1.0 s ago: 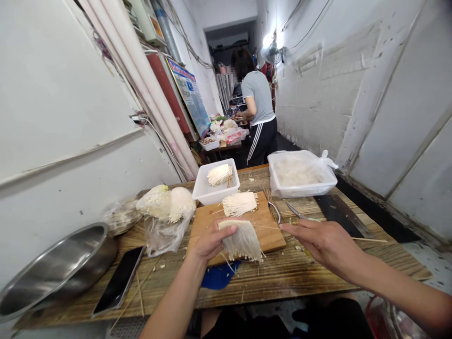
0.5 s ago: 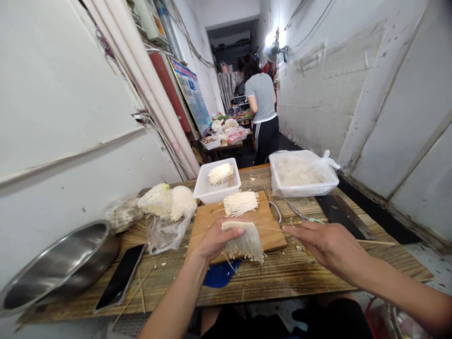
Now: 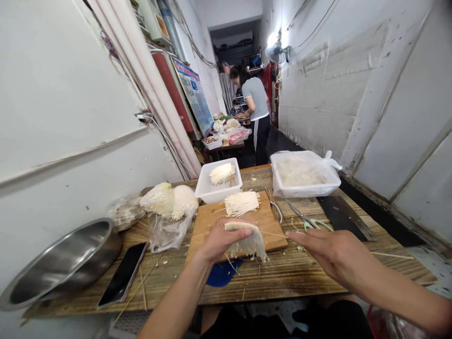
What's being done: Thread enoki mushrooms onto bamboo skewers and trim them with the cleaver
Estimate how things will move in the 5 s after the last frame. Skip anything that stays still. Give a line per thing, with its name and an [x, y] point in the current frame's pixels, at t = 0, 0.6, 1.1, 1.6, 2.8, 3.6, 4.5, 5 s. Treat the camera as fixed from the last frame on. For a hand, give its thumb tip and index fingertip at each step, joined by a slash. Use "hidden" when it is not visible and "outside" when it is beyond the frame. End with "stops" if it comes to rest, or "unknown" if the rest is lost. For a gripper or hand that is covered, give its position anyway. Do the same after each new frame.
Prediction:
flat bunch of enoki mushrooms: [249, 241] [250, 241] [251, 243] [251, 244] [263, 256] [267, 259] [266, 260] [268, 271]
bamboo skewer: [328, 246] [333, 245] [328, 245] [316, 243] [324, 253] [331, 256] [315, 256] [315, 262]
left hand: [253, 232]/[252, 226] [255, 233]/[256, 226] [258, 234]/[258, 228] [259, 233]/[259, 228] [268, 244]/[270, 240] [268, 249]/[269, 246] [265, 250]/[269, 244] [269, 260]/[271, 262]
right hand: [308, 241]/[286, 236] [309, 243]/[287, 235] [305, 241]/[286, 236] [295, 239]/[280, 237] [291, 247]/[279, 255] [298, 251]/[279, 252] [294, 253]/[283, 257] [295, 260]/[288, 267]

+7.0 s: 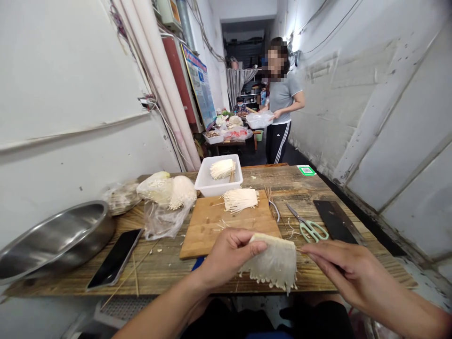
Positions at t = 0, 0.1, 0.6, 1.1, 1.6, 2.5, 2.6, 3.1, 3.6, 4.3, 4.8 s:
flat bunch of enoki mushrooms: [273, 262] [274, 264] [273, 268] [269, 272] [268, 279] [270, 269] [270, 268] [269, 265] [272, 271] [274, 259] [270, 257]
bamboo skewer: [318, 255] [318, 257] [314, 255] [306, 257] [305, 259] [308, 252] [308, 251] [308, 247] [307, 248] [320, 255] hidden
left hand: [268, 244]/[274, 249] [270, 246]/[276, 250] [273, 250]/[275, 256] [271, 250]/[275, 254] [273, 252]/[278, 253] [263, 243]/[269, 253] [263, 243]/[271, 248] [262, 238]/[268, 232] [267, 242]/[273, 242] [274, 249]/[279, 251] [278, 244]/[275, 251]
right hand: [315, 257]/[297, 255] [315, 259]/[298, 258] [309, 257]/[300, 265] [307, 261]/[296, 261] [296, 262]/[291, 267] [298, 257]/[287, 259] [299, 256]/[288, 260] [297, 249]/[291, 261] [294, 245]/[296, 261] [300, 253]/[287, 262] unknown

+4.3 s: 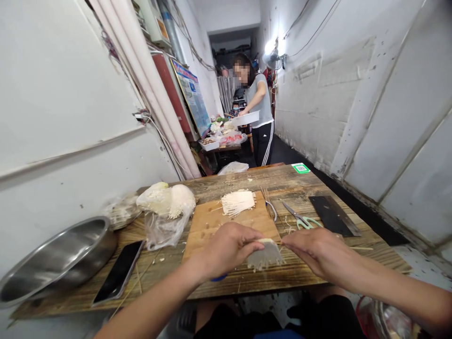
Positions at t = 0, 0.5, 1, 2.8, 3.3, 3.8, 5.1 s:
flat bunch of enoki mushrooms: [265, 253] [262, 252] hidden [216, 171] [213, 172] stops
bamboo skewer: [307, 246] hidden hidden [223, 166] hidden hidden hidden
left hand: [265, 245]/[271, 246] [269, 240]/[267, 247] [260, 221]/[265, 210] [184, 261]/[184, 254] unknown

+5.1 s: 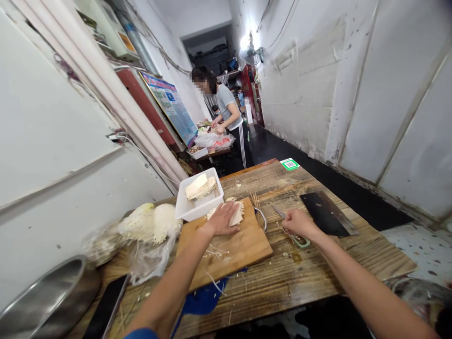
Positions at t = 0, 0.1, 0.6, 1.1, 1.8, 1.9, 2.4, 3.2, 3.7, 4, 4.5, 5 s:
flat bunch of enoki mushrooms: [226, 214] [226, 214] [224, 215] [224, 215] [225, 215] [226, 215] [224, 211] [188, 210] [216, 254] [225, 266] [215, 265] [205, 282]
bamboo skewer: [284, 218] [283, 215] [279, 192] [275, 213] hidden hidden hidden [267, 219] [252, 239] [239, 233] [232, 239] [274, 243]
left hand: [239, 225]/[238, 204] [235, 228]/[237, 206] [240, 220]/[242, 203] [236, 218]/[240, 202] [237, 210]/[235, 203] [237, 209]/[234, 203] [231, 203]/[231, 198] [176, 202]/[184, 199] [195, 245]/[203, 234] [200, 259]/[211, 242] [198, 267]/[210, 245] [185, 273]/[197, 259]
right hand: [281, 221]/[284, 225] [285, 214]/[285, 220] [282, 209]/[285, 208] [274, 215]/[271, 217] [271, 222]/[271, 222] [272, 223]/[271, 221] unknown

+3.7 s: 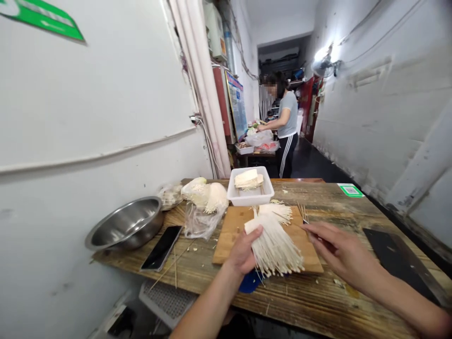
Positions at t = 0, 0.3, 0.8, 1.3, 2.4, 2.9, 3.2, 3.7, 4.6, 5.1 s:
flat bunch of enoki mushrooms: [273, 244] [285, 260] [283, 255] [274, 264] [266, 215] [280, 241] [280, 239] [278, 241] stops
bamboo skewer: [332, 247] [312, 235] [316, 237] [390, 260] [388, 244] [392, 252] [396, 254] [394, 255] [395, 257] [400, 259]
left hand: [264, 228]/[266, 221] [276, 241]/[281, 232] [285, 247]/[289, 233] [268, 247]/[271, 240] [272, 204]/[269, 196] [281, 226]/[282, 220] [282, 229]/[282, 223] [280, 230]/[280, 226] [282, 234]/[283, 228] [282, 235]/[284, 228]
right hand: [310, 239]/[296, 228] [288, 237]/[289, 238] [288, 238]/[291, 244] [352, 255]/[317, 240] [348, 232]/[324, 225] [348, 241]/[323, 231] [349, 244]/[324, 233] [351, 246]/[323, 235] [353, 249]/[327, 239] [358, 250]/[328, 238]

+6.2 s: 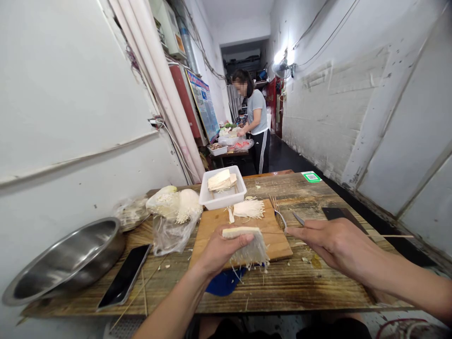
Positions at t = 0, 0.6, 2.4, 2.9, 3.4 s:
flat bunch of enoki mushrooms: [246, 246] [250, 250] [265, 316] [281, 308] [288, 322]
bamboo skewer: [334, 234] [325, 238] hidden [331, 307] [341, 323]
left hand: [253, 237]/[254, 235] [259, 240]/[259, 241] [282, 319]/[290, 311] [292, 322]/[296, 300] [298, 328]/[305, 317]

